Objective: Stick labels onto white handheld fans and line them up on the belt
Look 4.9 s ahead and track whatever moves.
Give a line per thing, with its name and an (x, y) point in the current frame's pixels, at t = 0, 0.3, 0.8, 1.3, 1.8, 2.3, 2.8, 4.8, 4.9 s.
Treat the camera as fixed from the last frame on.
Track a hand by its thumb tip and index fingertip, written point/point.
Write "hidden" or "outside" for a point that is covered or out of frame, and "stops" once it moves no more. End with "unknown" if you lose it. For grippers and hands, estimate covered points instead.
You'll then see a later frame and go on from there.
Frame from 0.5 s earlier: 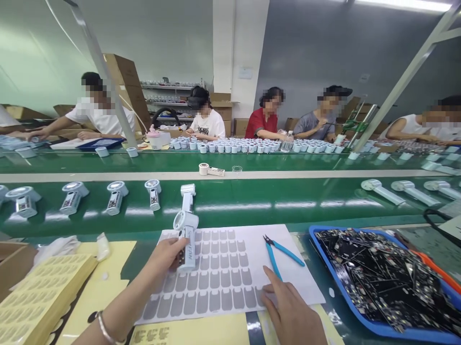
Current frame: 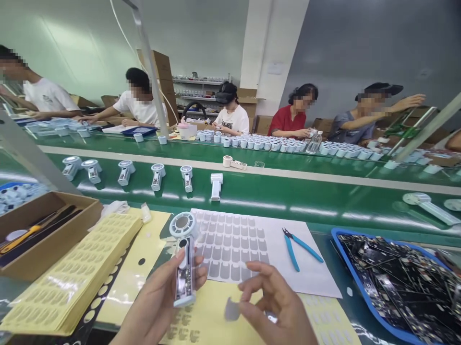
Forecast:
white handheld fan: (184, 257) (176, 279) (169, 281) (172, 285) (164, 293) (191, 275) (205, 257) (246, 186) (246, 186)
white handheld fan: (187, 177) (187, 177) (187, 177) (187, 177) (187, 177) (187, 177) (187, 177) hidden (192, 258)
grey sticker label: (232, 310) (171, 326) (163, 319) (167, 320) hidden hidden hidden hidden hidden
grey sticker label: hidden hidden hidden hidden hidden hidden hidden (239, 268) (213, 293)
left hand: (188, 250)/(193, 251) (185, 259)/(183, 261) (178, 257)/(174, 264) (179, 266)/(178, 266) (183, 287)/(184, 283) (191, 254)/(200, 253) (204, 248)/(207, 240) unknown
right hand: (242, 301)/(245, 268) (181, 327)/(193, 280) (173, 315)/(187, 275) (178, 309)/(195, 262) (207, 332)/(198, 337) (201, 304)/(202, 310) (213, 276)/(209, 283) (240, 256)/(241, 229) (219, 287)/(224, 247)

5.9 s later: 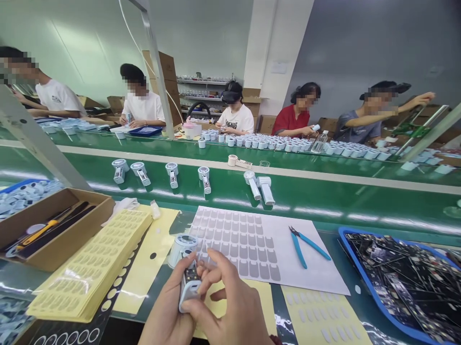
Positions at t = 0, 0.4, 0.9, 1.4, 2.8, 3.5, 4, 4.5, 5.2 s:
white handheld fan: (187, 272) (167, 282) (173, 280) (220, 248) (266, 187) stops
white handheld fan: (205, 179) (205, 179) (205, 179) (205, 179) (226, 174) (205, 257) (189, 268) (187, 269) (175, 269)
grey sticker label: hidden hidden hidden hidden hidden (208, 298) (190, 298) (188, 299) (175, 307)
left hand: (198, 255)/(190, 259) (187, 278)/(183, 270) (193, 274)/(190, 265) (210, 236)/(215, 233) (231, 180)/(227, 178) (210, 244)/(207, 246) (200, 248)/(194, 255) (197, 249)/(192, 257) (187, 257)/(186, 253)
right hand: (191, 304)/(203, 250) (210, 273)/(210, 279) (213, 274)/(214, 280) (222, 274)/(224, 276) (278, 243)/(268, 225) (217, 296)/(217, 254) (198, 299)/(200, 259) (195, 300)/(197, 261) (193, 281)/(209, 245)

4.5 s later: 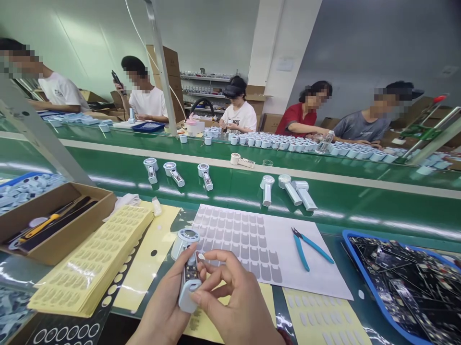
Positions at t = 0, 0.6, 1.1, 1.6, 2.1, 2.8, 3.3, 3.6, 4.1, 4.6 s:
white handheld fan: (189, 268) (177, 269) (172, 285) (206, 259) (239, 214) (262, 180) (269, 187) stops
white handheld fan: (205, 175) (205, 175) (205, 175) (205, 175) (205, 175) (205, 175) (227, 193) (242, 205) (204, 257) (189, 268)
grey sticker label: (189, 299) (175, 306) hidden hidden hidden hidden hidden hidden hidden hidden
grey sticker label: hidden hidden hidden hidden hidden hidden hidden hidden (206, 303) (190, 300)
left hand: (198, 248)/(193, 256) (188, 256)/(187, 252) (190, 279)/(190, 266) (201, 241)/(206, 240) unknown
right hand: (196, 300)/(198, 260) (194, 281)/(211, 244) (211, 282)/(205, 289) (211, 285)/(215, 289) (235, 258)/(233, 266) (283, 259)/(273, 242) (277, 254)/(272, 238) (279, 252)/(274, 243) (213, 295)/(222, 261) (196, 297)/(205, 263)

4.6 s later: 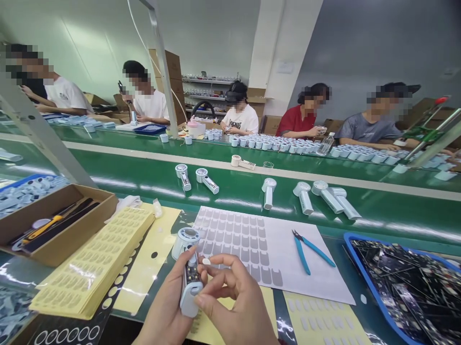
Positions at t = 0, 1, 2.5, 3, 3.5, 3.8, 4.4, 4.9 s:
white handheld fan: (189, 270) (173, 285) (261, 184) (277, 191) stops
white handheld fan: (207, 179) (207, 179) (207, 179) (240, 173) (253, 195) (210, 257) (187, 277) (185, 277)
grey sticker label: hidden hidden hidden hidden hidden (250, 302) (189, 314) (187, 310)
left hand: (202, 247)/(195, 252) (187, 275)/(189, 266) (259, 188)/(255, 187) (236, 180)/(225, 176) (239, 208)/(241, 203) (208, 251)/(214, 249) (201, 256)/(191, 259) (198, 258)/(188, 264)
right hand: (196, 300)/(205, 266) (209, 297)/(204, 304) (281, 277)/(268, 256) unknown

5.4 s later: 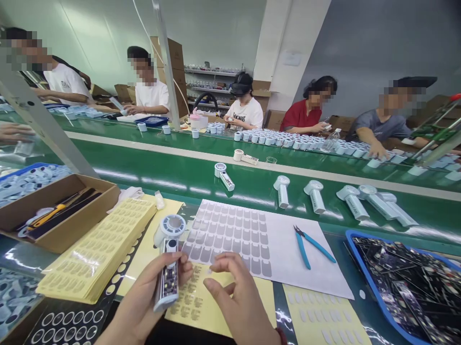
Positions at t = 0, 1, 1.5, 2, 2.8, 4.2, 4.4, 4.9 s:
white handheld fan: (169, 261) (181, 269) (215, 249) (225, 237) (221, 171) (232, 176) stops
white handheld fan: (224, 175) (224, 175) (224, 175) (224, 175) (224, 175) (199, 247) (194, 253) (189, 256)
grey sticker label: hidden hidden hidden hidden hidden (206, 287) (197, 284) (191, 285)
left hand: (182, 256)/(183, 250) (198, 267)/(193, 256) (211, 232)/(214, 236) (218, 228)/(221, 229) (223, 168)/(216, 164) (204, 235)/(204, 235) (201, 237)/(201, 239) (198, 238)/(196, 241)
right hand: (205, 282)/(208, 273) (203, 299)/(206, 305) (213, 276)/(216, 281) (227, 259)/(225, 267) (275, 233)/(263, 203) (216, 280)/(218, 243) (207, 282)/(211, 245) (203, 284)/(204, 247)

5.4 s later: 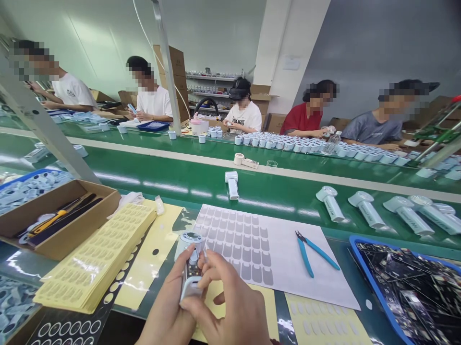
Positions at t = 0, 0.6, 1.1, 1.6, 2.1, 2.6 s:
white handheld fan: (190, 268) (178, 280) (182, 279) (181, 279) (190, 276) (204, 265)
left hand: (199, 248)/(195, 254) (193, 274)/(192, 269) (199, 271)/(198, 265) (197, 273)/(198, 266) (206, 264)/(207, 260) (205, 242)/(213, 242)
right hand: (188, 297)/(200, 252) (205, 322)/(196, 324) (201, 327)/(195, 328) (205, 324)/(200, 326) (207, 306)/(209, 310) (209, 293)/(212, 298)

